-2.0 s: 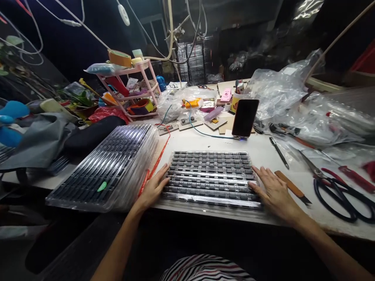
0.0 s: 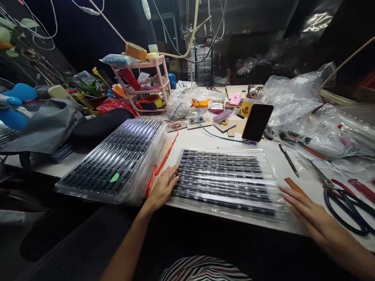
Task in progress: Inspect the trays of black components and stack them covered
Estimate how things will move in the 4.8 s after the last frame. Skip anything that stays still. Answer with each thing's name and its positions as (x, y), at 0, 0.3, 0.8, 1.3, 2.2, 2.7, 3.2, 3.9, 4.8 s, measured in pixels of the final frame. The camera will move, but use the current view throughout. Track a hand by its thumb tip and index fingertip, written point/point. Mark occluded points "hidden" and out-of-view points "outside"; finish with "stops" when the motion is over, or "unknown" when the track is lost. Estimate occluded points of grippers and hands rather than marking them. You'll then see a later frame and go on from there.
clear tray of black components: (221, 180) (224, 178) (221, 179) (219, 178) (234, 211) (228, 156) (223, 180) (222, 174) (219, 180)
clear ribbed plastic tray cover: (226, 180) (225, 177) (221, 177) (219, 176) (234, 208) (228, 156) (223, 179) (222, 172) (219, 179)
left hand: (177, 176)/(178, 165) (192, 170)/(188, 157) (210, 174)/(204, 157) (197, 163)/(190, 154) (175, 203)/(182, 187) (172, 140)/(173, 147) (184, 162)/(179, 154) (184, 161)/(181, 154) (173, 176)/(177, 165)
right hand: (291, 212)/(277, 194) (271, 190)/(268, 170) (231, 174)/(232, 156) (237, 176)/(237, 162) (306, 232)/(283, 211) (283, 152)/(275, 155) (258, 167)/(265, 171) (234, 198)/(232, 176) (259, 175)/(262, 170)

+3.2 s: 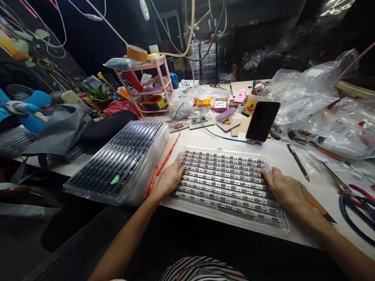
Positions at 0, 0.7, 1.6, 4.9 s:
left hand: (184, 164)/(180, 156) (184, 163)/(182, 156) (172, 178)/(177, 167) (173, 174)/(171, 170)
right hand: (263, 170)/(270, 174) (235, 203)/(234, 179) (263, 180)/(267, 173) unknown

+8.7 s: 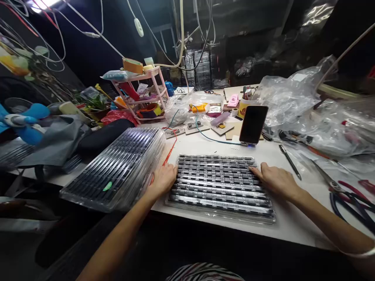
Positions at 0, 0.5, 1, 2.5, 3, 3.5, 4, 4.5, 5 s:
clear tray of black components: (218, 184) (218, 184) (218, 181) (217, 181) (219, 175) stops
clear ribbed plastic tray cover: (218, 183) (218, 181) (210, 169) (128, 153) stops
left hand: (177, 168)/(173, 171) (179, 179)/(177, 166) (160, 177)/(143, 161) (196, 166)/(188, 152) (191, 163)/(184, 151) (191, 162)/(184, 151) unknown
right hand: (252, 169)/(260, 170) (259, 192)/(254, 176) (271, 184)/(269, 166) (251, 171)/(246, 161) (257, 171)/(250, 162) (245, 178)/(239, 165) (253, 170)/(248, 160) (246, 176)/(239, 164) (270, 199)/(268, 177)

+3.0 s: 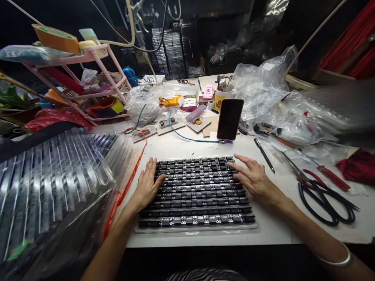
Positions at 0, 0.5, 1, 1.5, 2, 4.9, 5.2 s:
right hand: (237, 175)/(229, 164) (225, 184)/(218, 169) (232, 175)/(226, 162) (226, 182)/(218, 168) (251, 206)/(247, 181) (240, 228)/(245, 194) (241, 224)/(248, 197)

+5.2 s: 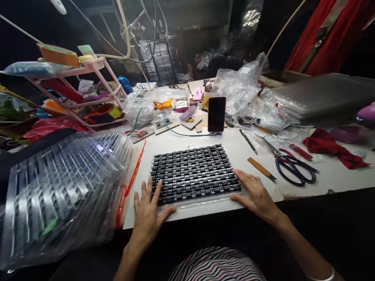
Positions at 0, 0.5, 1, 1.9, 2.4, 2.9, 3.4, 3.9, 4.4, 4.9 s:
left hand: (172, 202)/(161, 179) (202, 214)/(198, 189) (216, 210)/(211, 197) (175, 214)/(176, 205) (189, 216)/(186, 202) (153, 215)/(152, 207) (159, 212)/(144, 191) (180, 221)/(175, 205) (163, 206)/(150, 183) (160, 203)/(148, 178)
right hand: (232, 194)/(234, 170) (232, 193)/(235, 169) (233, 190)/(235, 168) (232, 185)/(233, 168) (231, 186)/(233, 168) (231, 186)/(235, 168) (231, 182)/(233, 167) (227, 182)/(231, 166) (231, 176)/(231, 163) (213, 171)/(209, 157)

